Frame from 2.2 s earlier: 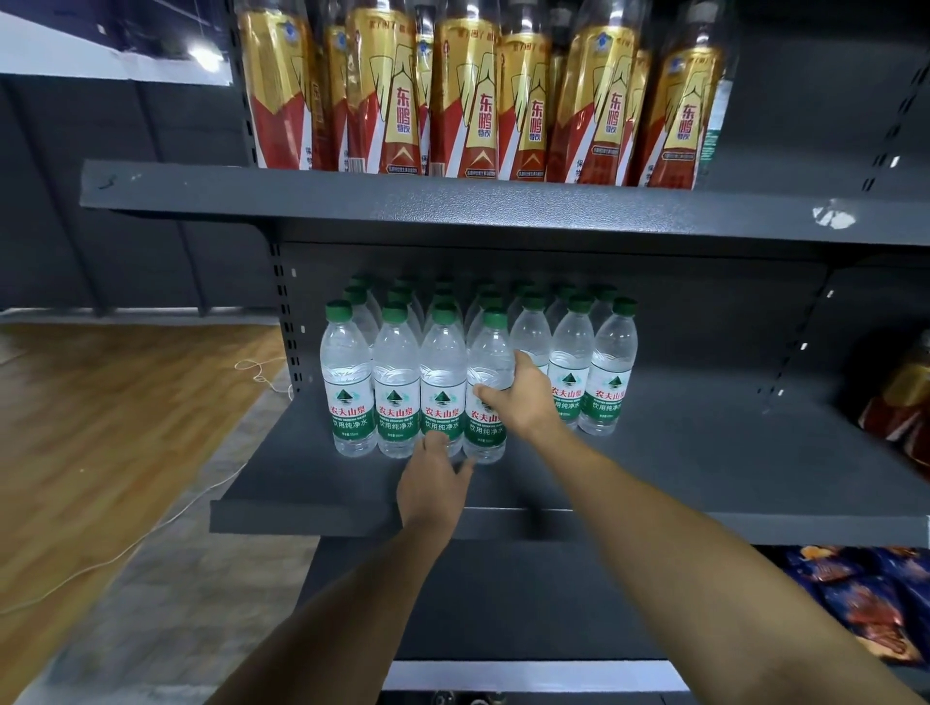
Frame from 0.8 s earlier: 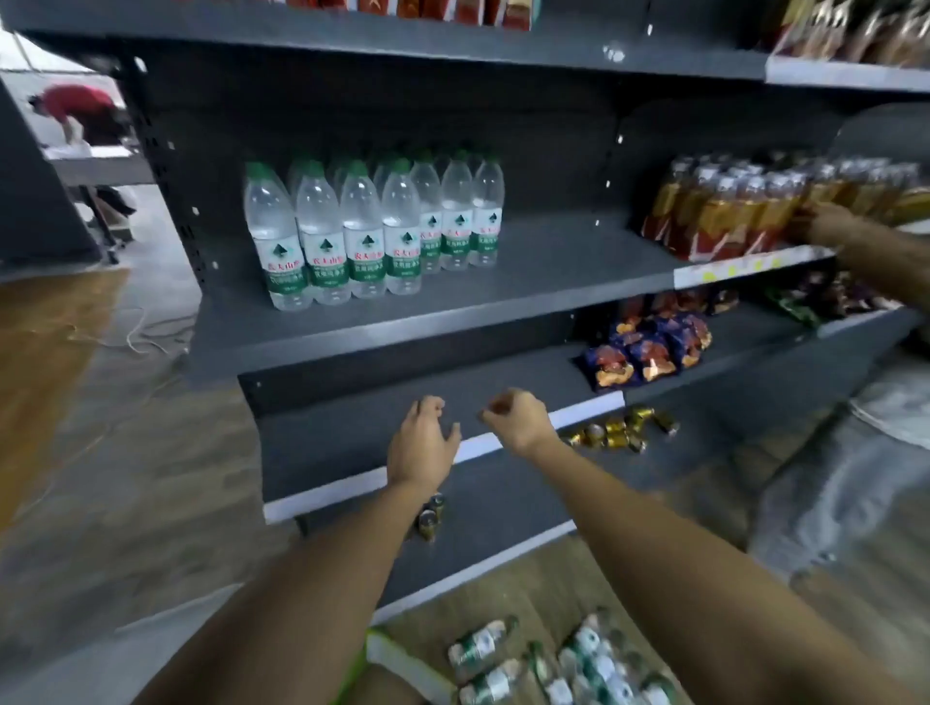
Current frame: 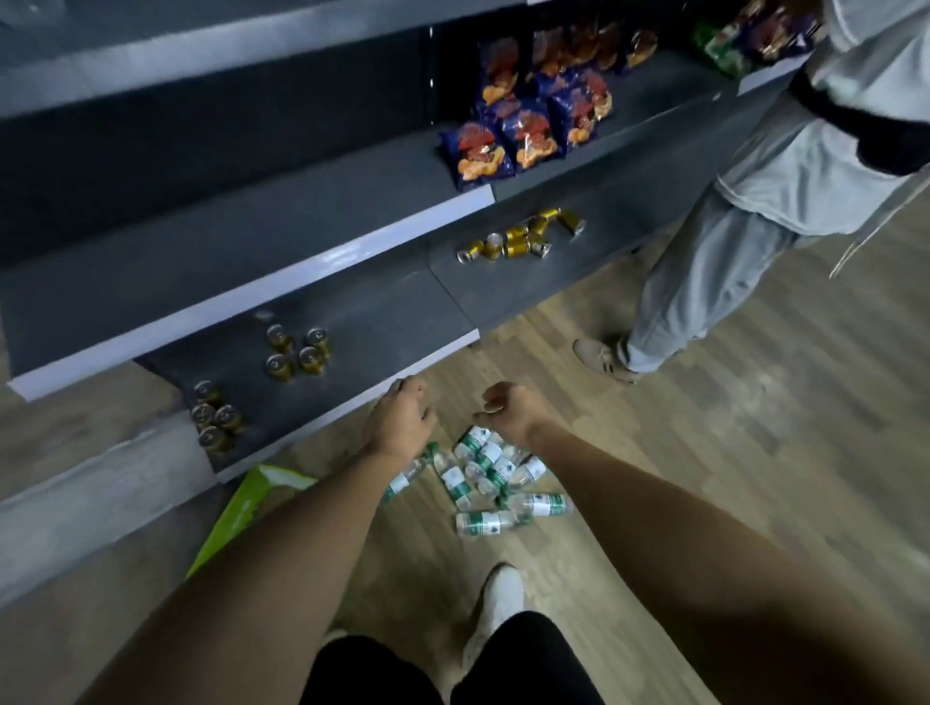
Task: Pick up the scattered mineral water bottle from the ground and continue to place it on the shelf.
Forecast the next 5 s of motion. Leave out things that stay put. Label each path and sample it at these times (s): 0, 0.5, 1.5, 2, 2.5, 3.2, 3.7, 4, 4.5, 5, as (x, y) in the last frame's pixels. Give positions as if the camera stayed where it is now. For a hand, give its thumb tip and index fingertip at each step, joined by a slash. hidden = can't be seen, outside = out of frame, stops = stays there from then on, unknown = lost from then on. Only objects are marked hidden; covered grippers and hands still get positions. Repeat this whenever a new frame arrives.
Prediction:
green-capped mineral water bottle: (488, 522) (488, 522) (495, 519) (495, 526) (489, 520) (471, 498) (471, 481) (451, 458) (309, 377) outside
left hand: (429, 407)/(422, 388) (459, 480)/(456, 467) (472, 519)/(470, 509) (470, 534)/(465, 516) (475, 549)/(462, 513) (476, 538)/(465, 522) (480, 536)/(455, 511) (468, 515)/(437, 500) (359, 444)/(320, 435) (61, 281)/outside
right hand: (472, 419)/(486, 404) (498, 494)/(507, 473) (496, 504)/(497, 524) (496, 512)/(506, 525) (482, 504)/(498, 517) (467, 485)/(490, 479) (456, 480)/(481, 463) (432, 465)/(459, 435) (283, 415)/(313, 337) outside

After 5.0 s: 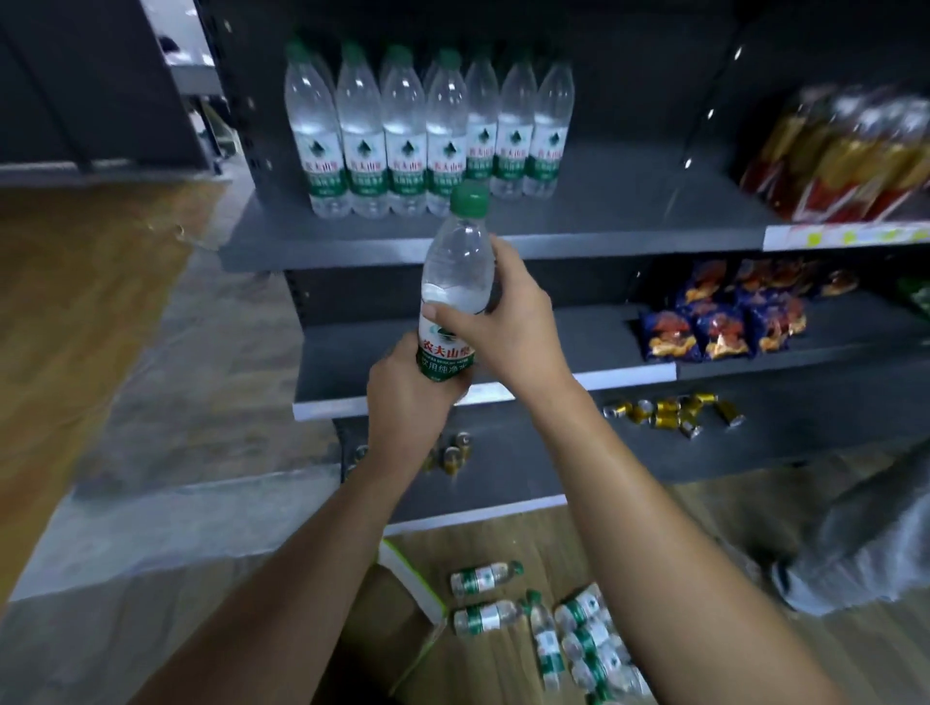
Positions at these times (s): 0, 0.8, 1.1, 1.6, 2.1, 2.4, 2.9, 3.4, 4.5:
green-capped mineral water bottle: (456, 288) (450, 152) (480, 112) (506, 140) (500, 142) (495, 134) (492, 129) (492, 126) (475, 124)
left hand: (473, 371)/(443, 350) (475, 234)/(442, 224) (497, 185)/(475, 165) (500, 198)/(473, 168) (496, 204)/(471, 177) (493, 197)/(468, 175) (491, 191)/(466, 171) (489, 186)/(466, 172) (500, 340)/(494, 311)
right hand: (430, 310)/(467, 241) (428, 177)/(468, 125) (462, 133)/(495, 91) (490, 147)/(516, 113) (494, 157)/(506, 124) (486, 153)/(497, 119) (486, 145)/(494, 114) (484, 148)/(498, 125) (524, 306)/(550, 305)

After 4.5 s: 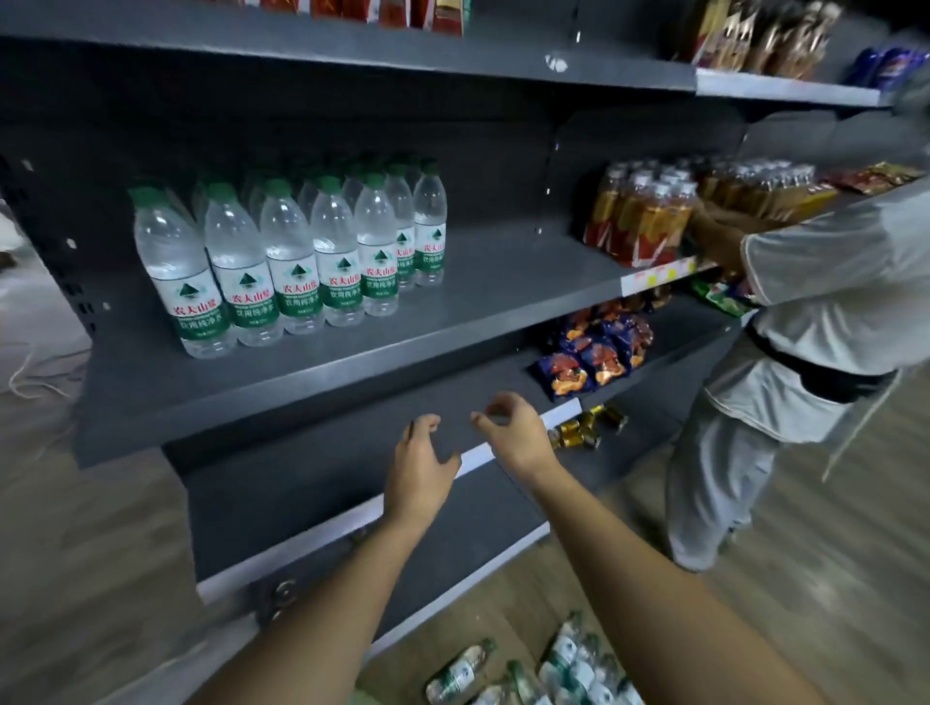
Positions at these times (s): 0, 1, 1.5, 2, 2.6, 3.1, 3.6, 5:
green-capped mineral water bottle: (526, 688) (526, 688) (526, 688) (526, 688) (539, 703) outside (542, 704) (516, 656)
left hand: (454, 451)/(437, 422) (608, 653)/(587, 629) (530, 646)/(512, 620) outside/(505, 692) outside outside outside outside/(500, 691)
right hand: (472, 413)/(491, 402) (644, 632)/(653, 613) (568, 626)/(586, 615) (544, 673)/(558, 655) (527, 698)/(537, 684) (531, 700)/(540, 684) (530, 693)/(543, 682) (499, 658)/(519, 635)

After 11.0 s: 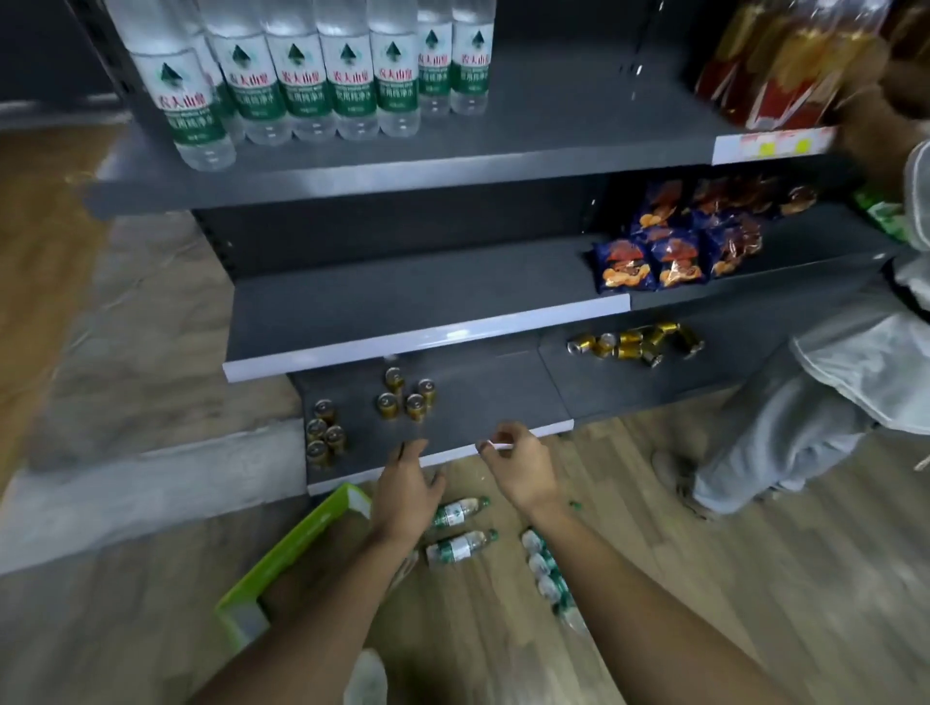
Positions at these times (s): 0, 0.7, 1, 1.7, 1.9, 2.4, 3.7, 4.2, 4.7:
green-capped mineral water bottle: (461, 547) (461, 547) (461, 547) (464, 540) (463, 542) (465, 545) (452, 492) (438, 419) (422, 342)
left hand: (441, 469)/(427, 443) (437, 502)/(430, 477) (441, 521)/(437, 501) (454, 551)/(450, 531) (455, 548)/(451, 528) (448, 552)/(447, 532) (440, 538)/(427, 519) (417, 467)/(400, 440) (426, 407)/(406, 376)
right hand: (479, 442)/(492, 434) (475, 487)/(499, 489) (480, 510)/(496, 519) (473, 534)/(481, 550) (471, 531)/(478, 546) (468, 531)/(478, 542) (440, 477)/(454, 485) (414, 402)/(455, 404) (397, 324)/(435, 305)

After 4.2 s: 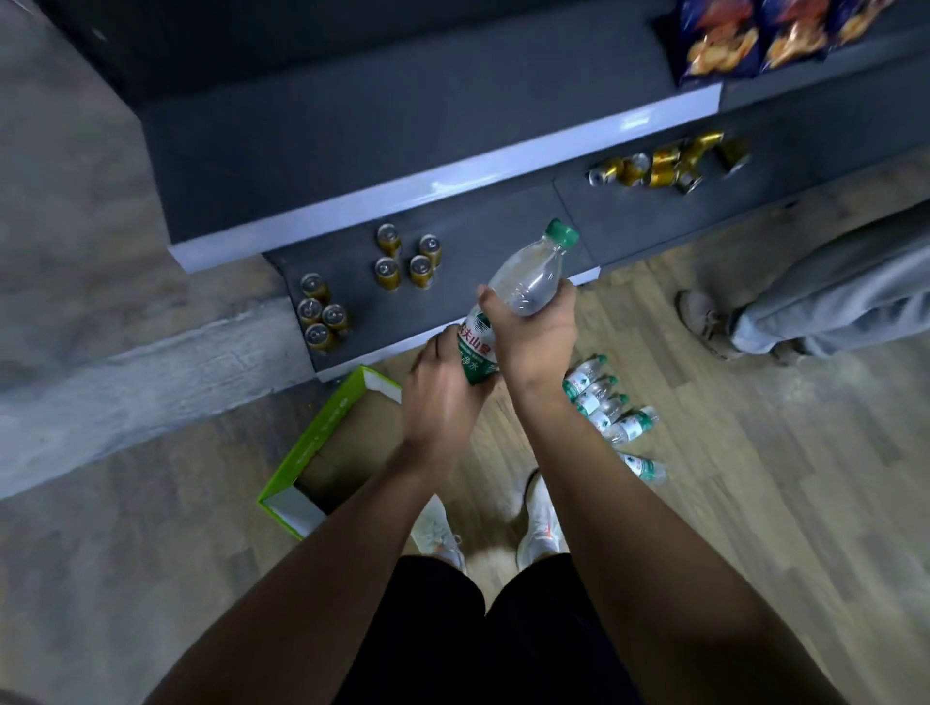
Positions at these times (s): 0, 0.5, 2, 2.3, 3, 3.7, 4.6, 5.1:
green-capped mineral water bottle: (511, 302) (541, 186) hidden hidden outside outside outside outside
left hand: (491, 369)/(460, 336) (556, 307)/(505, 253) outside outside outside outside outside outside
right hand: (483, 285)/(536, 279) (510, 152)/(568, 102) unknown

